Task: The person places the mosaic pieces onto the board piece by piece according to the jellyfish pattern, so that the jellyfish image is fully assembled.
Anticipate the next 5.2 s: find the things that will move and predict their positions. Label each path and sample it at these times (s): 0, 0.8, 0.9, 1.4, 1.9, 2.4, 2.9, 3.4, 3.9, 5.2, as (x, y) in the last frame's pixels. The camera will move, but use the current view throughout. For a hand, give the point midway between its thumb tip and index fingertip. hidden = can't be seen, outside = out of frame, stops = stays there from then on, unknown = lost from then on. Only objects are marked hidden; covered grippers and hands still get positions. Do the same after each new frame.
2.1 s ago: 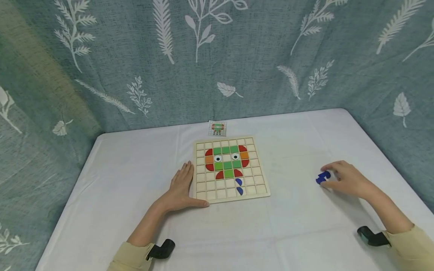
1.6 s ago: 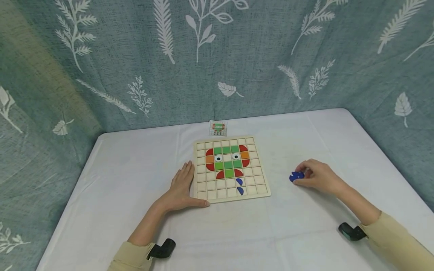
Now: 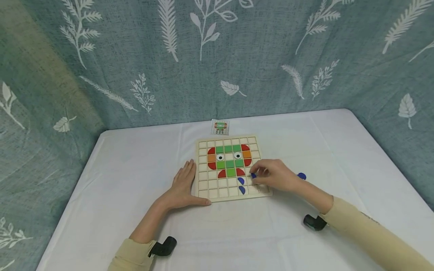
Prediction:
blue semicircle mosaic piece: (254, 175) (234, 180) stops
blue semicircle mosaic piece: hidden (290, 179) (290, 179) (287, 178) (285, 178) (279, 176) (273, 176) (234, 189) stops
blue semicircle mosaic piece: (300, 175) (300, 175) (300, 175) (300, 175) (300, 175) (300, 175) (300, 175) (300, 175) (300, 175) (290, 177)
right hand: (242, 177) (222, 181) (222, 181) (266, 175) (275, 177) (266, 176) (258, 176) (222, 190) (222, 190) (279, 177)

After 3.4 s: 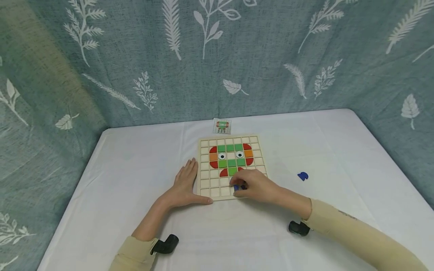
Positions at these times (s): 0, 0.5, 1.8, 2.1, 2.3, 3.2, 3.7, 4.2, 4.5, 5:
blue semicircle mosaic piece: (302, 176) (302, 176) (293, 176) (275, 176) (255, 179) (223, 180) stops
blue semicircle mosaic piece: (306, 175) (306, 175) (306, 175) (306, 175) (306, 175) (306, 175) (306, 175) (298, 175) (295, 176) (291, 176)
right hand: (224, 189) (224, 189) (281, 176) (264, 176) (245, 179) (213, 181) (216, 179) (270, 172) (281, 176) (279, 175)

